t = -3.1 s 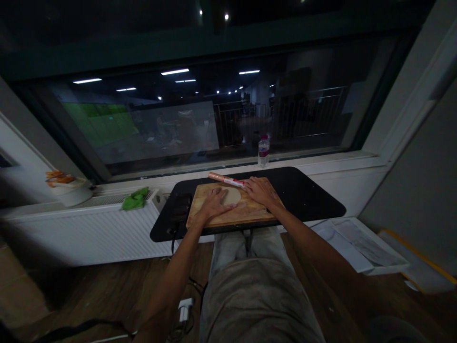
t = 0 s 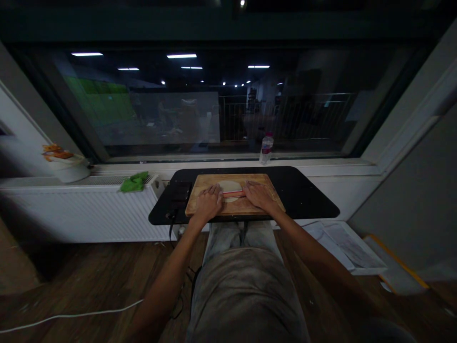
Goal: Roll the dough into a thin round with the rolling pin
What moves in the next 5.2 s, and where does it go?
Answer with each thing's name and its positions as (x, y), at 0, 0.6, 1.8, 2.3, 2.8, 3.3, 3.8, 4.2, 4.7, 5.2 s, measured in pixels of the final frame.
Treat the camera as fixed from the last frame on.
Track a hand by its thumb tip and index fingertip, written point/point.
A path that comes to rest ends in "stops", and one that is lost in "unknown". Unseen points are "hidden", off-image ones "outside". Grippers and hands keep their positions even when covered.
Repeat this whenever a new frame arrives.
left hand: (220, 192)/(220, 187) (220, 196)/(222, 191) (219, 191)/(219, 188) (220, 198)/(221, 188) (223, 203)/(228, 193) (226, 204)/(233, 196) (226, 206)/(234, 197) (224, 201)/(225, 192) unknown
right hand: (243, 187)/(244, 186) (247, 191)/(247, 185) (243, 184)/(241, 180) (236, 178)/(232, 175) (242, 182)/(238, 178) (246, 183)/(241, 180) (250, 186)/(245, 182) (247, 184)/(244, 181) (240, 179)/(237, 178) (243, 183)/(240, 175)

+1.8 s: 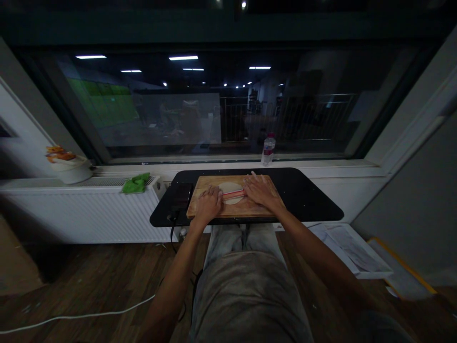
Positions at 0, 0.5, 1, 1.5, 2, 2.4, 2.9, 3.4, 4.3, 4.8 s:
left hand: (220, 193)/(220, 190) (221, 200)/(222, 190) (224, 205)/(229, 195) (227, 206)/(234, 198) (227, 208)/(236, 199) (226, 203)/(226, 193) unknown
right hand: (244, 186)/(242, 181) (237, 180)/(233, 176) (243, 184)/(240, 179) (247, 185)/(242, 182) (251, 188)/(246, 184) (249, 185)/(245, 183) (241, 181)/(239, 179) (245, 185)/(241, 177) (247, 195)/(247, 187) (244, 184)/(242, 177)

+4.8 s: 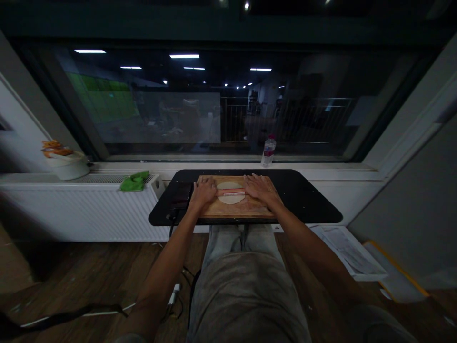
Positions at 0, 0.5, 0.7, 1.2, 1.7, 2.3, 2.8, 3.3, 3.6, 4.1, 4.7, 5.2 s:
wooden rolling pin with red and white label: (231, 191) (231, 192) (231, 192) (230, 192) (230, 188) (239, 175) (237, 176) (235, 178) (235, 178) (234, 178) (234, 180) (230, 183)
left hand: (213, 184)/(214, 180) (213, 185)/(215, 182) (213, 185)/(215, 183) (213, 182)/(214, 180) (210, 176)/(210, 175) (231, 201)/(228, 183) (229, 199)/(225, 180) (228, 199)/(225, 181) (227, 199)/(227, 179) (229, 197)/(221, 179) (227, 198)/(224, 180) (215, 181)/(213, 171)
right hand: (244, 184)/(242, 177) (244, 186)/(242, 181) (246, 186)/(243, 182) (246, 185)/(244, 182) (240, 190)/(237, 185) (245, 182)/(244, 175) (245, 182)/(243, 176) (243, 186)/(241, 177) (242, 187)/(240, 176) (244, 184)/(242, 177) (243, 185)/(240, 177) (241, 187)/(237, 180)

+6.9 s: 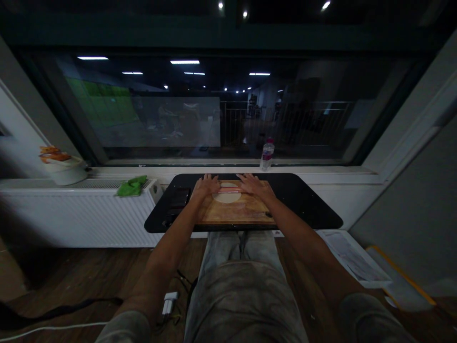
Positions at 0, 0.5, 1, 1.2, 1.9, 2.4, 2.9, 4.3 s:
wooden rolling pin with red and white label: (229, 190) (228, 191) (228, 194) (229, 195) (230, 199) (229, 202) (230, 201) (233, 179)
right hand: (239, 182)/(237, 174) (239, 186)/(236, 179) (242, 189)/(239, 183) (242, 191)/(240, 187) (243, 195)/(243, 189) (244, 199)/(241, 190) (245, 202)/(241, 196) (248, 186)/(246, 182)

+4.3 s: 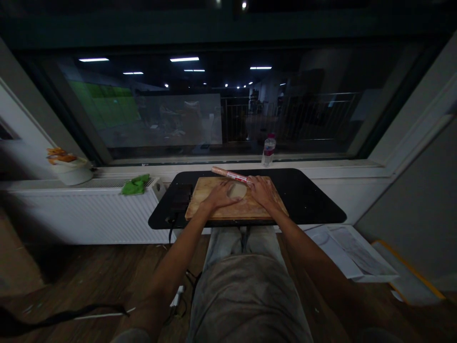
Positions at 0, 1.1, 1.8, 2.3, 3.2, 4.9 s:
wooden rolling pin with red and white label: (235, 176) (234, 188) (235, 189) (234, 192) (236, 199) (233, 191)
left hand: (240, 198)/(236, 182) (221, 183)/(220, 173) (224, 186)/(225, 185) (221, 187)/(221, 188) (221, 197)/(224, 193) unknown

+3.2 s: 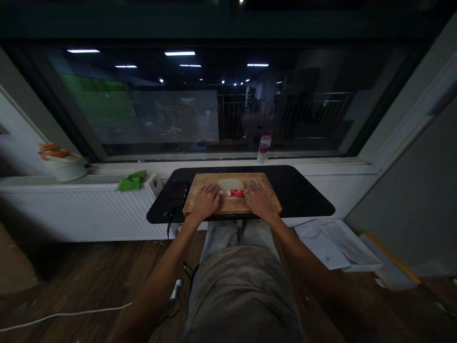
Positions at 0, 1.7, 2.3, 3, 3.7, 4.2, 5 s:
wooden rolling pin with red and white label: (232, 193) (230, 186) (229, 189) (231, 190) (233, 193) (237, 167) (233, 169)
right hand: (245, 189)/(246, 181) (241, 183)/(241, 180) (242, 182)/(241, 180) (242, 181)/(241, 181) (247, 191)/(243, 184) (252, 176)/(249, 175) (249, 176)/(247, 175)

